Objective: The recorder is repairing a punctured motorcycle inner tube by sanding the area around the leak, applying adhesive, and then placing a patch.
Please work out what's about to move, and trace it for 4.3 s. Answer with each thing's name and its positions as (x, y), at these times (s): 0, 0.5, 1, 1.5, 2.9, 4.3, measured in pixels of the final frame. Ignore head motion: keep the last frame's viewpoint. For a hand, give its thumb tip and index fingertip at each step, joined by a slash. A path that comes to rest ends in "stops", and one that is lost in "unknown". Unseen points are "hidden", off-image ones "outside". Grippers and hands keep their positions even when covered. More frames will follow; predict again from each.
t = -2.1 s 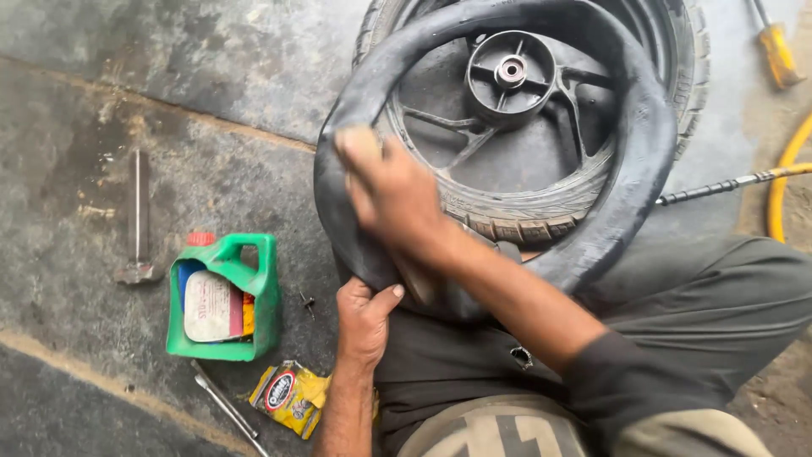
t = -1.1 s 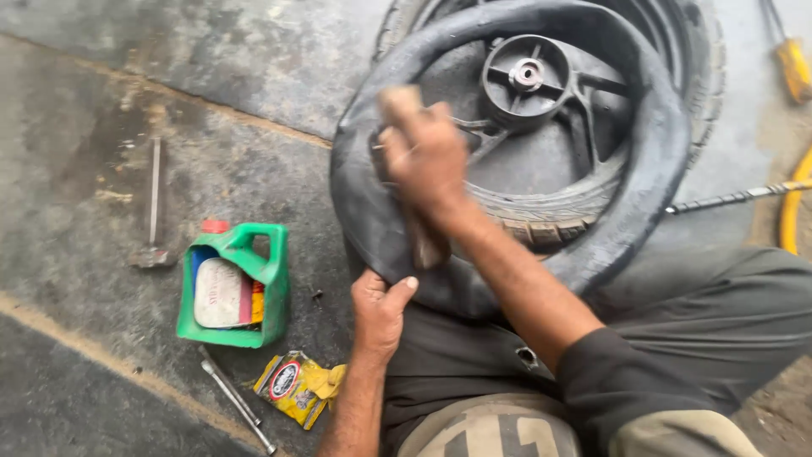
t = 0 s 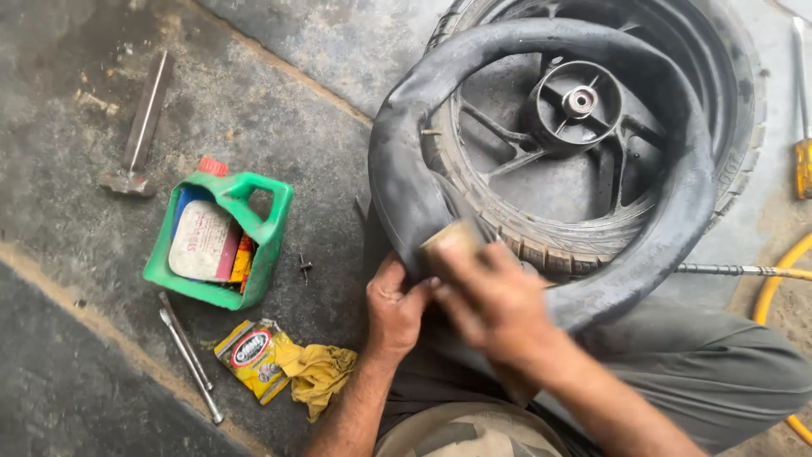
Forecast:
wooden sanding block: (486, 314) (480, 310) (484, 306) (495, 302) (524, 239) (530, 198)
left hand: (429, 280)/(426, 258) (429, 280)/(426, 253) (434, 278)/(428, 243) (438, 277)/(436, 245) (434, 274)/(431, 249) (442, 273)/(436, 237)
right hand: (447, 260)/(452, 208) (442, 254)/(442, 207) (430, 263)/(428, 211) (449, 238)/(452, 188) (492, 174)/(517, 121) (514, 150)/(543, 100)

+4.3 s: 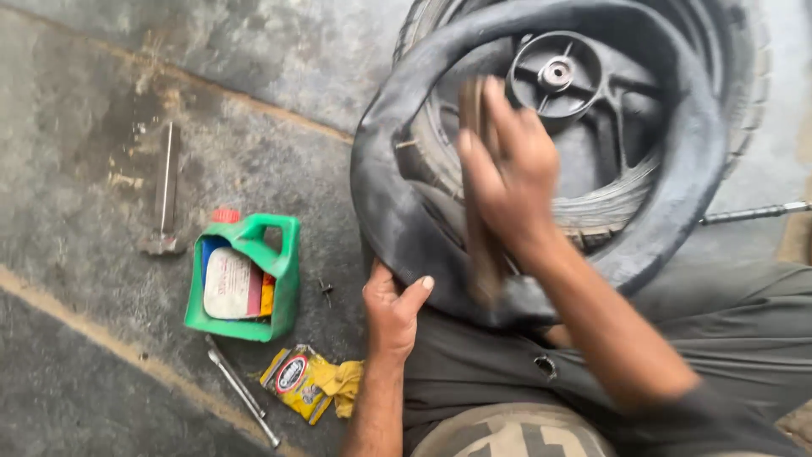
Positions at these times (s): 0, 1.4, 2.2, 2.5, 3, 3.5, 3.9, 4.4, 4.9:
wooden sanding block: (477, 193) (500, 294) (487, 260) (419, 217) (422, 199) (437, 182) (423, 235) (428, 215) (426, 223)
left hand: (426, 278)/(415, 244) (428, 283)/(418, 248) (422, 282)/(417, 259) (424, 283)/(421, 268) (426, 285)/(427, 271) (429, 286)/(427, 264) (424, 286)/(427, 267) (431, 287)/(429, 261) (430, 287)/(431, 258)
right hand: (454, 150)/(464, 98) (481, 258)/(493, 204) (454, 227)/(458, 172) (394, 175)/(396, 132) (405, 155)/(414, 106) (423, 138)/(435, 95) (399, 195)/(400, 151) (392, 173)/(394, 126) (393, 179)/(396, 131)

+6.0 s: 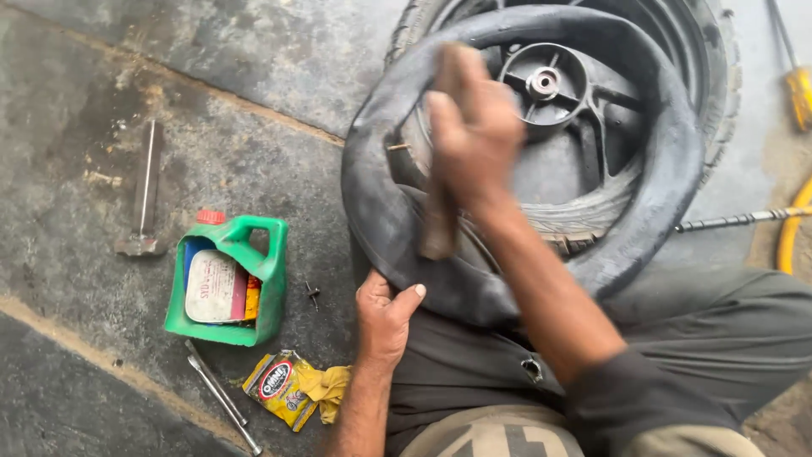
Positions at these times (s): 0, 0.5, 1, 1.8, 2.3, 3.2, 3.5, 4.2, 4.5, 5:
wooden sanding block: (445, 155) (470, 140) (469, 174) (411, 166) (420, 168) (421, 195) (484, 294) (414, 183) (471, 299) (460, 292)
black rubber inner tube: (369, 196) (374, 194) (369, 193) (374, 184) (375, 183) (374, 179) (380, 183) (375, 186) (382, 187) (380, 182)
right hand: (426, 112)/(444, 64) (454, 104)/(473, 56) (449, 128)/(467, 78) (394, 113)/(404, 78) (401, 116)/(405, 79) (385, 144)/(387, 104) (427, 241)/(416, 198) (384, 132)/(394, 84) (420, 254)/(416, 207) (403, 244)/(396, 196)

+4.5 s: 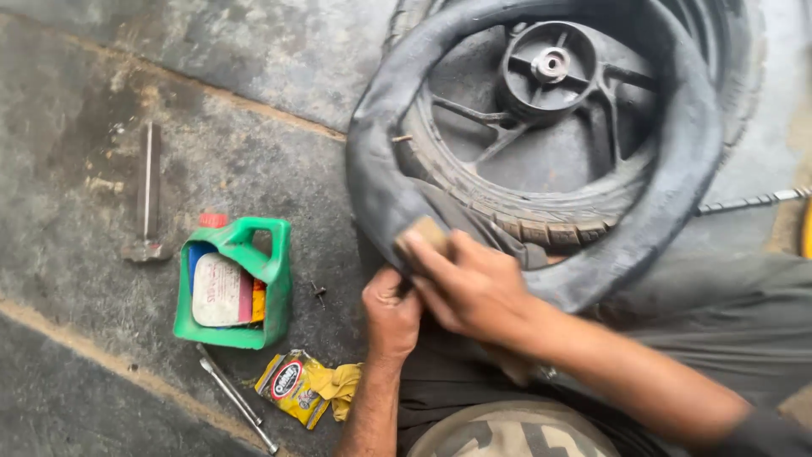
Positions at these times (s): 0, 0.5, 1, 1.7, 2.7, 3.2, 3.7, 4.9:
wooden sanding block: (469, 302) (458, 294) (457, 295) (413, 147) (431, 186) (420, 208) (492, 315) (411, 224)
black rubber inner tube: (376, 185) (373, 180) (375, 180) (372, 184) (375, 184) (366, 188) (371, 195) (359, 188)
right hand: (415, 256)/(407, 208) (398, 246)/(386, 197) (399, 259)/(388, 214) (387, 88)/(396, 49) (404, 131)/(407, 95) (387, 160)/(385, 121) (458, 280)/(459, 234) (371, 192)/(367, 140)

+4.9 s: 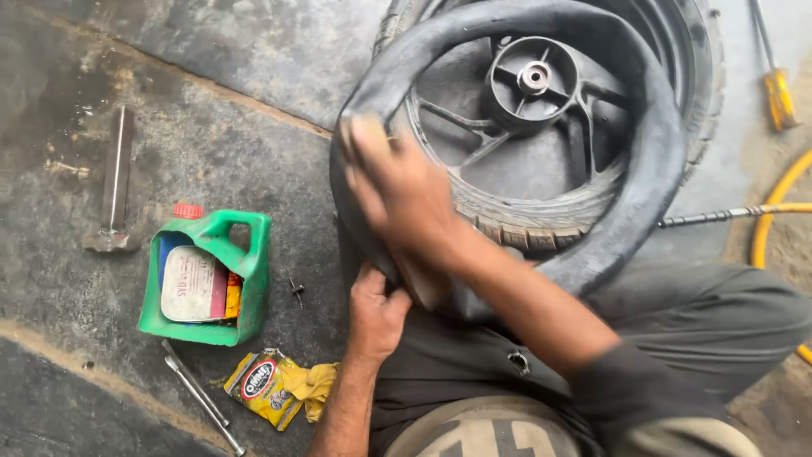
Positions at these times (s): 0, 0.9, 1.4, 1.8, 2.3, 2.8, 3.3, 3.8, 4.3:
wooden sanding block: (400, 218) (427, 278) (437, 283) (458, 268) (459, 270) (460, 289) (479, 256) (475, 254) (471, 250)
black rubber inner tube: (348, 182) (356, 180) (362, 183) (358, 190) stops
left hand: (409, 282)/(409, 259) (412, 283)/(406, 253) (413, 281)/(407, 247) (409, 285)/(398, 244) (411, 284)/(399, 241) (413, 288)/(400, 249) stops
right hand: (361, 184)/(362, 131) (379, 248)/(374, 201) (385, 255)/(378, 209) (413, 223)/(409, 170) (413, 222)/(405, 173) (412, 235)/(397, 192) (442, 209)/(442, 161) (441, 200)/(447, 146) (425, 204)/(423, 157)

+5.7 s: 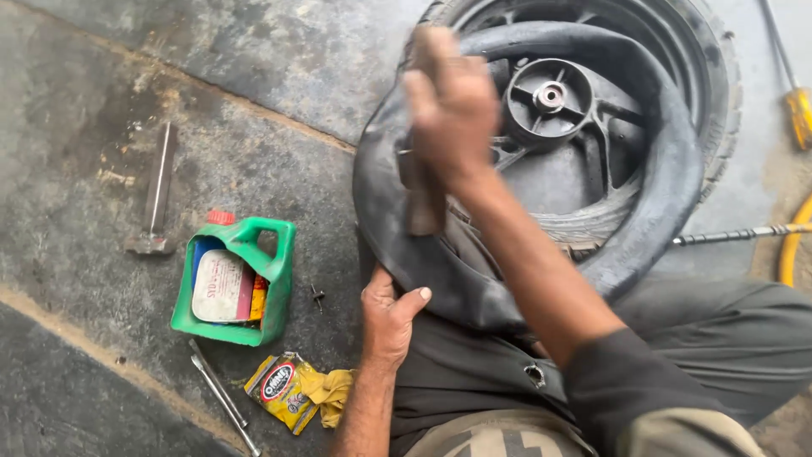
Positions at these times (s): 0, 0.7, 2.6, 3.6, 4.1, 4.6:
wooden sanding block: (429, 137) (473, 262) (662, 354) hidden hidden hidden
black rubber inner tube: (381, 197) (378, 200) (396, 225) stops
yellow and red adhesive tube: (258, 301) (258, 301) (258, 301) (258, 301) (297, 315) (372, 342)
left hand: (425, 290)/(417, 251) (423, 290)/(417, 252) (336, 288)/(305, 227) (211, 348)/(200, 347) (261, 276)/(256, 273) (332, 342)/(311, 327)
right hand: (406, 93)/(421, 49) (433, 202)/(421, 162) (644, 381)/(638, 330) (559, 338)/(549, 289) (601, 333)/(596, 291) (466, 358)/(445, 300)

